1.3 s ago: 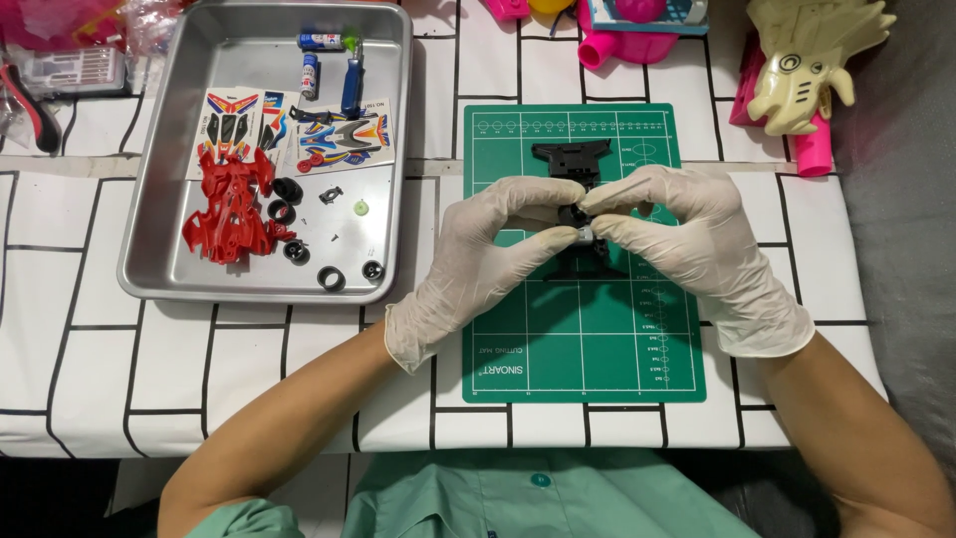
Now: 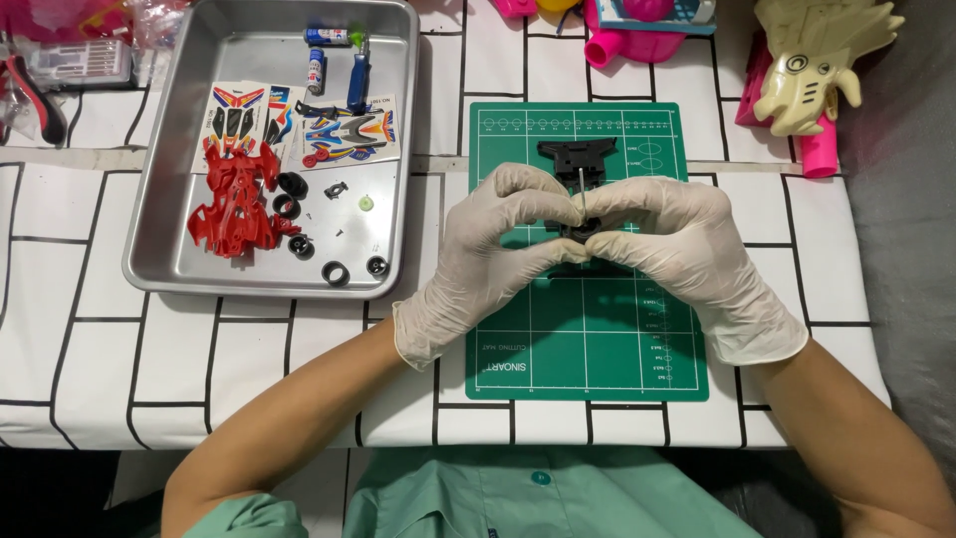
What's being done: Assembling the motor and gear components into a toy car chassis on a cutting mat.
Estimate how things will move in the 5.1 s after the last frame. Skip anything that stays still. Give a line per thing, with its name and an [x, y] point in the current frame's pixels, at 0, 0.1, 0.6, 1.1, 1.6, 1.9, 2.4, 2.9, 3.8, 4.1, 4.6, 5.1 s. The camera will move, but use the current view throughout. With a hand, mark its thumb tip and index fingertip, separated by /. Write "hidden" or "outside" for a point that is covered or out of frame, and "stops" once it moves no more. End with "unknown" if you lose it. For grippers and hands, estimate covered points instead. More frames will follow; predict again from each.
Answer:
black toy car chassis with motor: [581, 211] [581, 211] [583, 208] [583, 208] [583, 208] [583, 208] [583, 208] [588, 202] [584, 194] [588, 206] [581, 207] [576, 188]
metal axle with black wheel: [583, 191] [584, 195] [620, 190] [645, 188] [655, 228] [650, 236] [643, 241] [638, 240] [639, 241] [636, 243] [627, 247] [619, 237]
small light green gear: [366, 203] [366, 203] [366, 203] [366, 203] [421, 182] [464, 165] hidden hidden hidden [607, 244] [599, 251] hidden
left hand: [594, 252]/[585, 213] [595, 244]/[590, 208] [536, 207]/[537, 193] [361, 210]/[371, 199] [352, 185]/[375, 185] [471, 170]/[483, 146] [574, 236]/[591, 232] [591, 227]/[590, 235] [599, 230]/[599, 241] [593, 220]/[591, 171] [595, 248]/[558, 157] [588, 242]/[576, 197]
right hand: [582, 246]/[581, 204] [585, 243]/[584, 202] [624, 199]/[611, 179] [652, 195]/[645, 184] [681, 225]/[664, 224] [673, 233]/[660, 233] [667, 234]/[651, 233] [667, 233]/[647, 235] [662, 237]/[648, 238] [660, 235]/[647, 237] [655, 240]/[635, 241] [644, 236]/[624, 232]

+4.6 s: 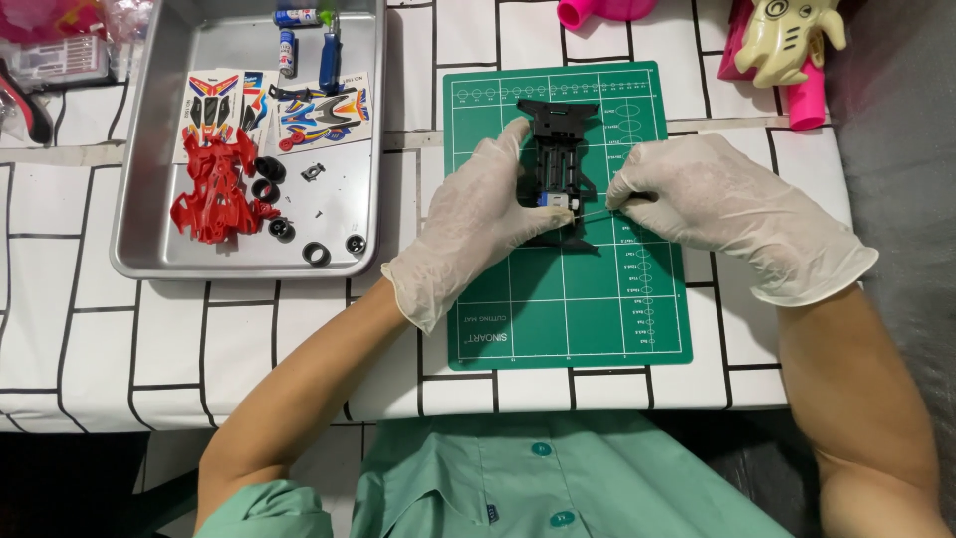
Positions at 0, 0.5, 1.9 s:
black toy car chassis with motor: [557, 175] [547, 154] [521, 137]
metal axle with black wheel: [606, 214] [596, 203] [561, 185]
left hand: [571, 215]/[530, 124] [558, 208]/[547, 163] [541, 182]/[519, 132]
right hand: [633, 204]/[615, 206] [620, 201]/[601, 198] [583, 180]/[565, 183]

